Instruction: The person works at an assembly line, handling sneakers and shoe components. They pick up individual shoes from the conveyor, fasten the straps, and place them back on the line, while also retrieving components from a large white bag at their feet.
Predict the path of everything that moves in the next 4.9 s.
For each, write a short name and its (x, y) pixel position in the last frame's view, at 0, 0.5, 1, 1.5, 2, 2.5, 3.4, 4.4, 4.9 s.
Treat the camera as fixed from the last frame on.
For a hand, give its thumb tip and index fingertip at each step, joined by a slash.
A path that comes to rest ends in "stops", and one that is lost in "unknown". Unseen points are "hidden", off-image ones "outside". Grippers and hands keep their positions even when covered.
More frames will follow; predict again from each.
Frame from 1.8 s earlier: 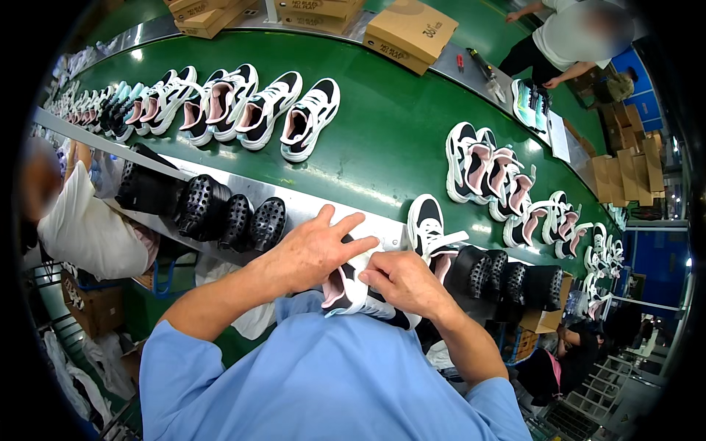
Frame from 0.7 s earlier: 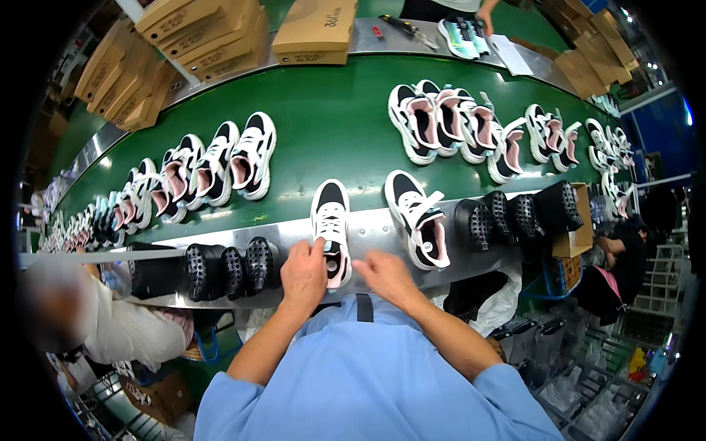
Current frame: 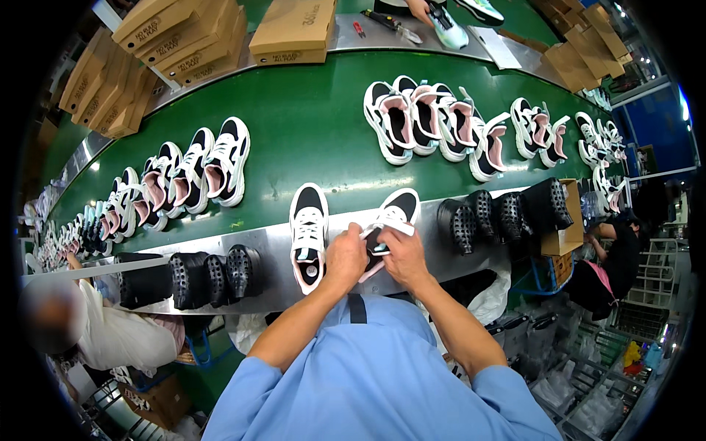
black and white sneaker: (309, 236) (309, 236) (309, 236) (309, 236) (309, 236) (309, 236) (325, 225) (269, 154) (269, 154)
black and white sneaker: (388, 228) (384, 230) (376, 229) (381, 249) (377, 238) (379, 234) (360, 221) (306, 147) (306, 147)
black and white sneaker: (388, 122) (388, 122) (388, 122) (388, 122) (388, 122) (388, 122) (388, 122) (384, 116) (360, 203)
black and white sneaker: (418, 115) (418, 115) (418, 115) (418, 115) (418, 115) (418, 115) (418, 115) (412, 116) (391, 207)
left hand: (362, 242)/(356, 232) (391, 251)/(371, 255) (379, 257)/(362, 264) (373, 255)/(368, 269) (365, 251)/(365, 263) (368, 262)/(364, 256) (360, 286)/(360, 265) (401, 162)/(409, 145) (383, 262)/(384, 232)
right hand: (383, 250)/(381, 235) (362, 261)/(368, 258) (366, 261)/(376, 264) (374, 214)/(381, 226) (386, 252)/(388, 262) (399, 261)/(407, 261) (379, 249)/(385, 235) (423, 161)/(425, 139) (407, 257)/(407, 247)

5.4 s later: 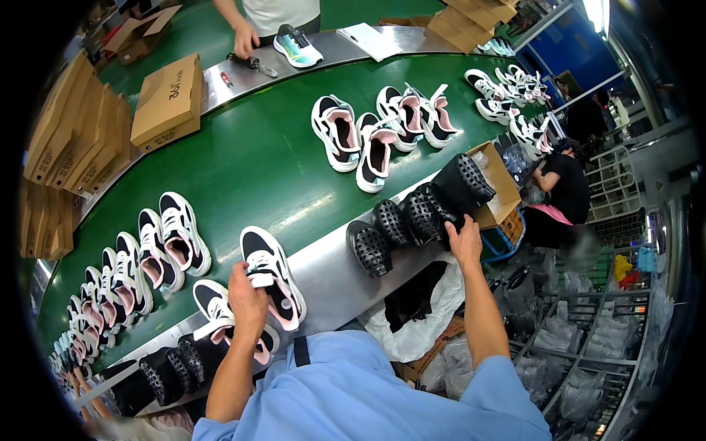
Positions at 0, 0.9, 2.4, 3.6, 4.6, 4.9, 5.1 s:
black and white sneaker: (226, 318) (226, 318) (226, 318) (226, 318) (261, 296) stops
black and white sneaker: (272, 277) (275, 275) (311, 260) stops
black perforated shoe insert: (436, 212) (299, 309) hidden hidden hidden hidden hidden
black perforated shoe insert: hidden hidden hidden (282, 353) (282, 297) hidden hidden
left hand: (255, 281)/(246, 266) (267, 273)/(265, 268) (211, 371)/(208, 368) (269, 327)/(259, 312) (268, 287)/(269, 281) (267, 300)/(259, 295) (313, 335)/(301, 321)
right hand: (450, 223)/(467, 214) (313, 311)/(330, 309) (333, 286)/(344, 270) (278, 348)/(278, 336) (290, 307)/(285, 298) (296, 306)/(294, 296) (333, 279)/(339, 267)

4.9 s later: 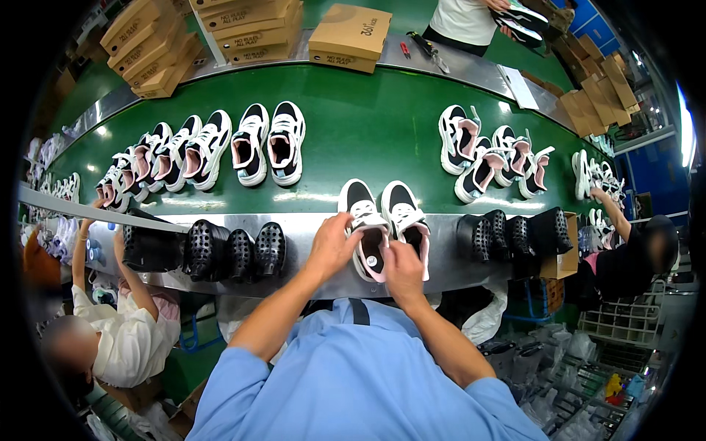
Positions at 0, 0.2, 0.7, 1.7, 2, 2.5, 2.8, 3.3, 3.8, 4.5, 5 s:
black and white sneaker: (364, 229) (368, 227) (343, 187) (300, 149) stops
black and white sneaker: (406, 228) (408, 230) (373, 198) (334, 153) stops
black and white sneaker: (457, 139) (457, 139) (457, 139) (398, 214) (377, 235) (374, 240) (374, 240) (374, 240) (374, 240) (395, 227) (393, 226)
black and white sneaker: (478, 172) (478, 172) (487, 165) (428, 217) (406, 228) (409, 229) (406, 228) (412, 229) (421, 224) (427, 229) (434, 227)
black perforated shoe insert: hidden hidden hidden hidden hidden (525, 242) (555, 262) (419, 255) hidden hidden hidden
left hand: (361, 236)/(355, 228) (387, 287)/(387, 269) (365, 242)/(367, 226) (401, 224)/(396, 166) (387, 238)/(384, 209) (398, 228)/(392, 217) (407, 220)/(383, 220) (418, 228)/(407, 230) (416, 237)/(413, 205) (391, 259)/(379, 240) (208, 265)/(196, 264)
right hand: (386, 255)/(390, 245) (428, 250)/(437, 243) (460, 199)/(476, 181) (404, 263)/(402, 255) (447, 275)/(453, 268) (524, 256)/(535, 257) (550, 281)/(560, 282) (426, 265)/(435, 276) (425, 243)/(438, 234) (430, 245)/(440, 240) (421, 261)/(426, 266)

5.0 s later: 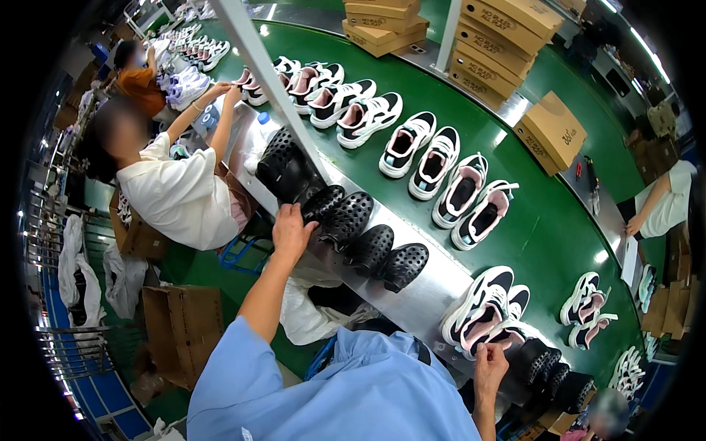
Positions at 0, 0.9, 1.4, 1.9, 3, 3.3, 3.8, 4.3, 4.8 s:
black and white sneaker: (478, 308) (478, 308) (480, 300) (474, 302) (474, 303) (484, 302) (471, 307) (497, 306) (491, 323)
black perforated shoe insert: (321, 204) (452, 345) (475, 341) (471, 321) hidden hidden hidden hidden hidden
left hand: (310, 216)/(301, 207) (480, 328)/(482, 316) (484, 307)/(488, 295) (480, 306)/(482, 306) (454, 304)/(462, 292) (472, 325)/(482, 320) (438, 317)/(444, 288) (466, 291)/(499, 272) (473, 309)/(513, 300)
right hand: (481, 346)/(480, 352) (459, 347)/(465, 335) (471, 360)/(483, 369) (454, 327)/(467, 330) (464, 324)/(468, 310) (494, 308)/(487, 303) (490, 311)/(490, 312) (508, 334)/(510, 334) (502, 335)/(502, 337)

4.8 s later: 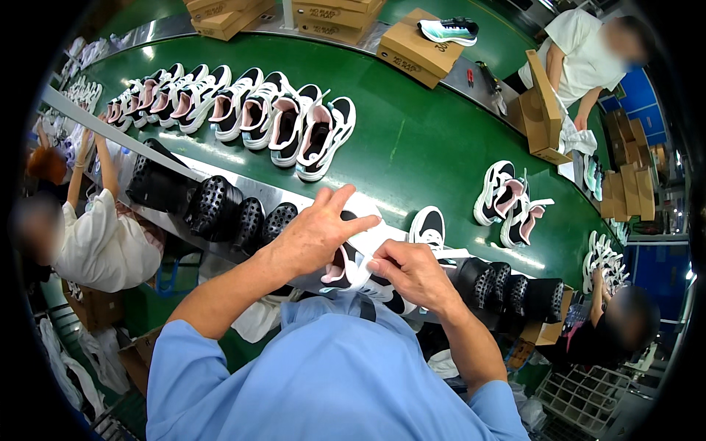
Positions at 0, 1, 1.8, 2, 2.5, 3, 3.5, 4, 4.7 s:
black and white sneaker: (362, 251) (362, 232) (369, 234) (369, 234) (369, 234) (369, 234) (369, 234) (369, 234) (382, 235)
black and white sneaker: (426, 243) (426, 243) (429, 260) (431, 263) (424, 258) (422, 262) (420, 269) (418, 263) (413, 250)
left hand: (335, 243)/(376, 218) (352, 259)/(358, 250) (399, 263)/(400, 252) (399, 271)/(402, 263) (405, 288)/(411, 280) (402, 284)/(389, 280) (398, 276)/(386, 278) (397, 268)/(390, 275) (400, 275)/(403, 266)
right hand: (372, 263)/(380, 264) (352, 265)/(361, 270) (410, 283)/(413, 269) (411, 289)/(429, 274) (401, 283)/(404, 289) (388, 286)/(391, 284) (428, 258)/(429, 267) (408, 273)/(406, 281) (399, 280)/(409, 276)

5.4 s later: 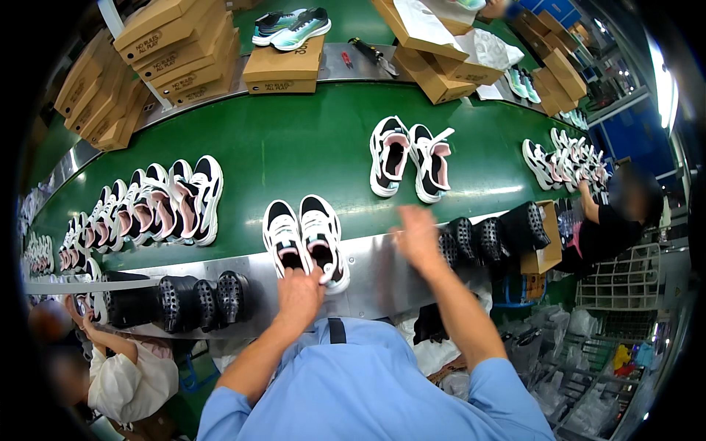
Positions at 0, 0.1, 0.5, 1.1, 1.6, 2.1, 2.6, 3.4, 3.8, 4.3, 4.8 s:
black and white sneaker: (285, 240) (279, 218) (232, 179) (226, 179) stops
black and white sneaker: (322, 240) (317, 222) (269, 178) (260, 173) stops
black and white sneaker: (388, 155) (388, 155) (384, 153) (330, 257) (312, 272) (312, 272) (312, 272) (312, 272) (317, 267) (336, 260) (336, 260)
black and white sneaker: (430, 162) (433, 162) (415, 159) (369, 244) (368, 258) (365, 257) (363, 260) (372, 248) (354, 259) (369, 261) (369, 261)
black perforated shoe insert: hidden hidden hidden hidden (503, 245) (514, 256) (376, 300) hidden hidden hidden hidden
black perforated shoe insert: hidden hidden hidden hidden hidden hidden hidden hidden hidden (165, 309) (155, 328)
left hand: (322, 287)/(318, 273) (309, 263)/(307, 247) (256, 231)/(256, 199) (336, 271)/(317, 211) (341, 276)/(337, 246) (335, 265)/(332, 256) (348, 260)/(345, 255) (368, 264)/(350, 239) (326, 297)/(315, 287) (172, 331)/(167, 329) (177, 353)/(158, 353)
right hand: (393, 231)/(401, 207) (431, 208)/(438, 191) (418, 193)/(410, 180) (351, 305)/(348, 298) (507, 266)/(521, 262) (511, 274)/(523, 275) (384, 310)/(393, 319) (380, 262)/(390, 258) (370, 269)/(378, 265) (391, 291)/(399, 294) (346, 308)/(353, 306)

